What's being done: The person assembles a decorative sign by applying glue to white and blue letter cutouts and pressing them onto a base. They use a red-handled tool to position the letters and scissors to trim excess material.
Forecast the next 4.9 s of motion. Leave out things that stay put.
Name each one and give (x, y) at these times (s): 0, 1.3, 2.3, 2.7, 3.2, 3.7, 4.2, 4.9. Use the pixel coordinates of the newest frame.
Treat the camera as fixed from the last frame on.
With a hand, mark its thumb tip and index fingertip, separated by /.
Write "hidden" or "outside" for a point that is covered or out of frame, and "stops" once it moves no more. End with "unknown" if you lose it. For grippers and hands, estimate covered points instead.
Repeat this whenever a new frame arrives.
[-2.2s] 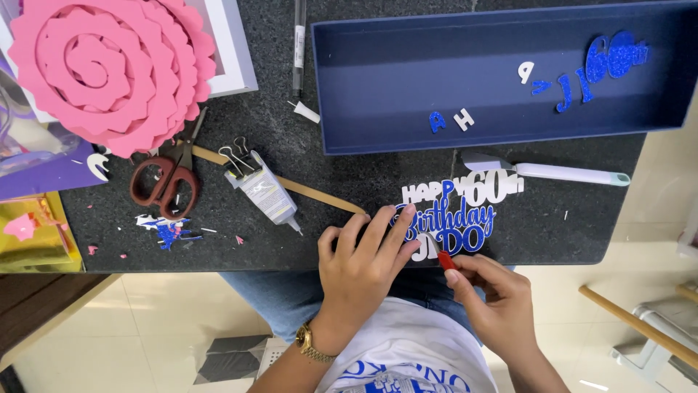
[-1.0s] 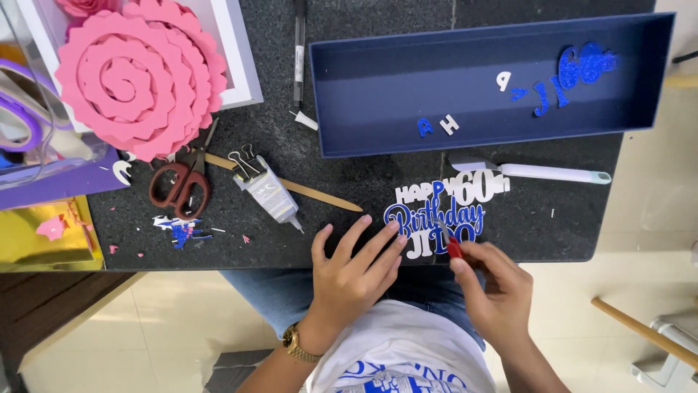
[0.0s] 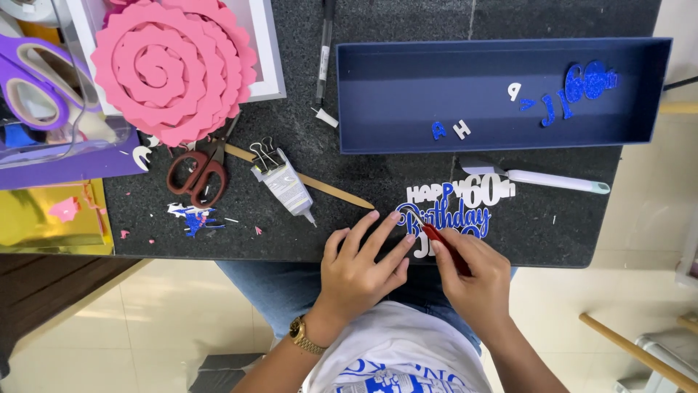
red-handled tweezers: (438, 239) (467, 264) (584, 322) (520, 329) (474, 334) (474, 327) (471, 320) (475, 318)
left hand: (406, 252)/(412, 238) (403, 255)/(411, 235) (387, 307)/(388, 299) (298, 319)/(304, 313) (364, 314)/(366, 305) (454, 283)/(479, 258) (544, 199)/(556, 167) (629, 91)/(630, 88)
right hand: (435, 244)/(433, 231) (464, 267)/(466, 257) (584, 329)/(584, 318) (506, 315)/(504, 326) (461, 320)/(472, 342) (463, 313)/(477, 336) (462, 307)/(472, 325) (465, 302)/(478, 322)

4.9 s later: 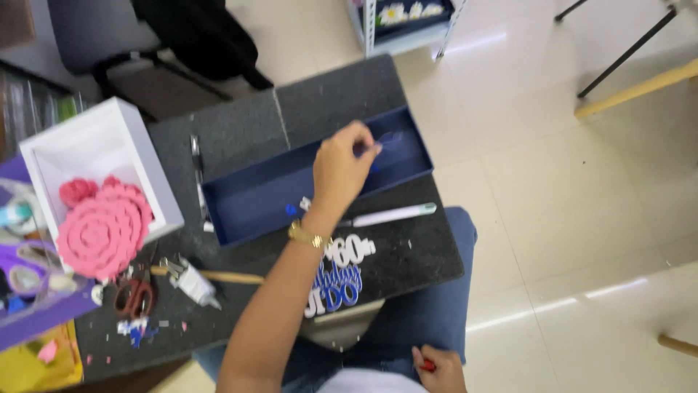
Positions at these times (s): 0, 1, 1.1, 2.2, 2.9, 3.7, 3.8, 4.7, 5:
red-handled tweezers: (428, 366) outside outside outside outside outside outside outside outside
blue glitter "0th" cutout with white back: hidden (273, 337) (272, 342) outside outside outside outside outside outside
blue glitter "6" cutout with white back: hidden (255, 353) (254, 358) outside outside outside outside outside outside
left hand: (377, 149)/(370, 149) (262, 365)/(258, 341) (261, 374)/(256, 346) outside outside outside outside outside/(323, 391) outside/(315, 380)
right hand: (413, 351)/(432, 369) outside/(380, 387) outside outside outside outside outside outside outside

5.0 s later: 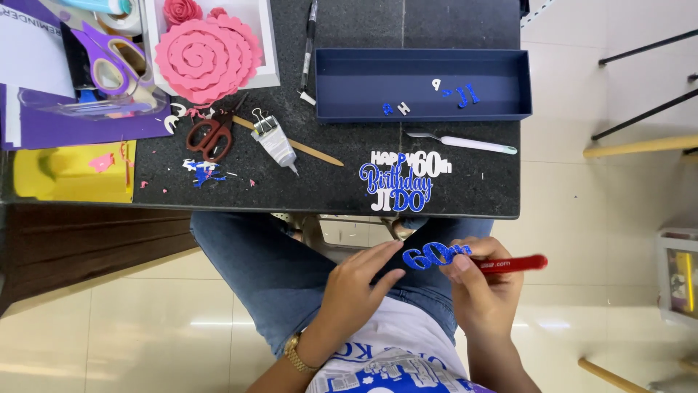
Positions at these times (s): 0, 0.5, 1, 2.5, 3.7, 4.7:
red-handled tweezers: (499, 265) (481, 334) (493, 312) (461, 269) (461, 268) (420, 267)
blue glitter "0th" cutout with white back: (445, 254) (394, 256) (391, 274) (385, 279) (390, 279) (353, 235)
blue glitter "6" cutout with white back: (416, 259) (396, 241) (403, 257) (394, 256) (399, 256) (375, 224)
left hand: (402, 272)/(402, 243) (395, 279)/(393, 213) (398, 275)/(406, 223) (383, 263)/(406, 223) (387, 260)/(414, 227) (390, 252)/(408, 243)
right hand: (456, 257)/(461, 264) (449, 313)/(438, 298) (470, 288)/(444, 291) (443, 268)/(438, 267) (442, 267)/(438, 267) (404, 257)/(406, 254)

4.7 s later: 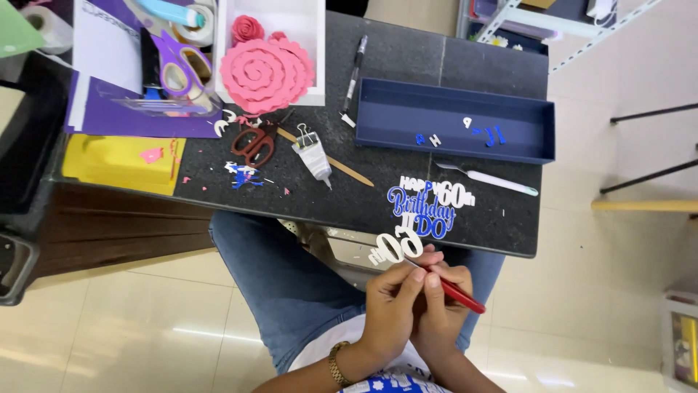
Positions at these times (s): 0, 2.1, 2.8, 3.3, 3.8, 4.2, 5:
red-handled tweezers: (449, 288) hidden (380, 338) (378, 338) (379, 334) (381, 329) (370, 332)
glue tube with binder clip: (312, 155) hidden (429, 354) (427, 347) (423, 343) (431, 338) (436, 343)
blue glitter "0th" cutout with white back: (386, 250) (412, 328) (402, 283) (396, 286) (398, 285) (403, 282) (391, 282)
blue glitter "6" cutout with white back: (409, 242) (443, 326) (418, 273) (412, 274) (413, 273) (413, 270) (405, 267)
left hand: (423, 270)/(440, 264) (391, 329)/(380, 330) (386, 329)/(371, 352) (384, 325)/(367, 349) (394, 318)/(371, 343) (387, 318)/(375, 332) (385, 318)/(377, 324)

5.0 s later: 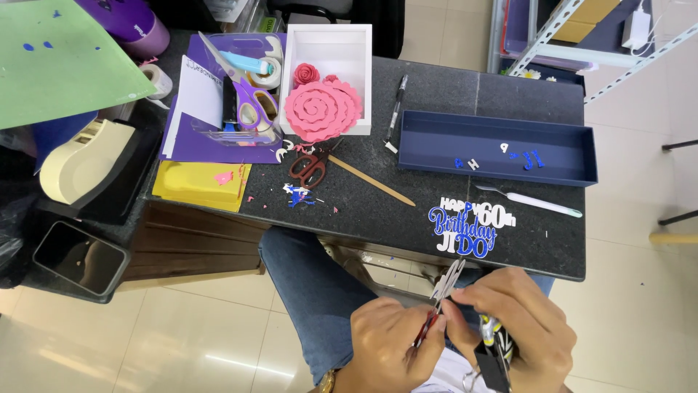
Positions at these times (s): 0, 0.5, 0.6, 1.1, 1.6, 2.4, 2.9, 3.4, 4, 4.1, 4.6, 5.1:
glue tube with binder clip: (490, 327) (469, 328) (468, 328) (481, 326) (470, 331) (467, 338) (466, 336) (469, 335) (498, 322) (502, 320) (522, 310) (532, 312)
blue glitter "0th" cutout with white back: (442, 285) (443, 284) (443, 284) (444, 284) (443, 284) (439, 286) (441, 287) (441, 284) (423, 268) (421, 269) (418, 278) (426, 281)
blue glitter "6" cutout with white back: (455, 271) (453, 271) (455, 271) (454, 269) (452, 271) (450, 273) (451, 271) (451, 271) (451, 280) (450, 279) (454, 284) (468, 285)
left hand: (438, 316)/(429, 324) (438, 308)/(424, 331) (438, 307)/(422, 336) (437, 313)/(425, 324) (439, 311)/(429, 315) (437, 316)/(424, 330) (438, 312)/(427, 319) (435, 315)/(421, 332) (433, 313)/(424, 348) (431, 314)/(430, 340) (431, 321)/(432, 356) (441, 326)/(439, 354)
right hand: (440, 300)/(455, 299) (433, 293)/(442, 301) (434, 294)/(441, 303) (432, 299)/(451, 297) (432, 296)/(442, 303) (433, 311)/(439, 317) (432, 298)/(438, 309) (434, 312)/(441, 322) (455, 390)/(445, 381) (491, 386)/(476, 377) (473, 298)/(505, 313) (474, 294)/(509, 311)

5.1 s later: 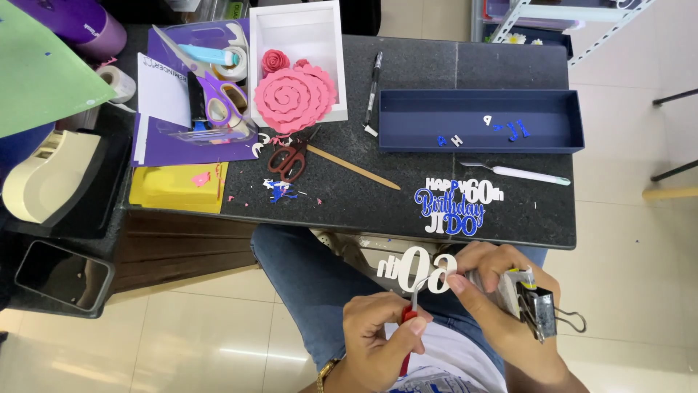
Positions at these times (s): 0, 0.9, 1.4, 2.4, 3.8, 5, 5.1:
red-handled tweezers: (408, 323) (427, 292) (443, 294) (446, 298) (441, 311) stops
glue tube with binder clip: (513, 291) (539, 209) (573, 215) (545, 259) (551, 322) (556, 314) (559, 313)
blue glitter "0th" cutout with white back: (406, 269) (428, 247) (447, 249) (470, 249) (466, 262) stops
blue glitter "6" cutout with white back: (442, 273) (518, 212) (533, 207) stops
left hand: (422, 314)/(423, 342) (437, 282)/(439, 303) (453, 286)/(459, 302) (457, 296)/(462, 307) (450, 309)/(452, 325) stops
right hand: (454, 278)/(489, 293) (520, 214)/(536, 224) (547, 203)/(562, 218) (489, 249)/(526, 260) (529, 316)/(527, 286) (536, 299)/(533, 280) (540, 298)/(537, 279)

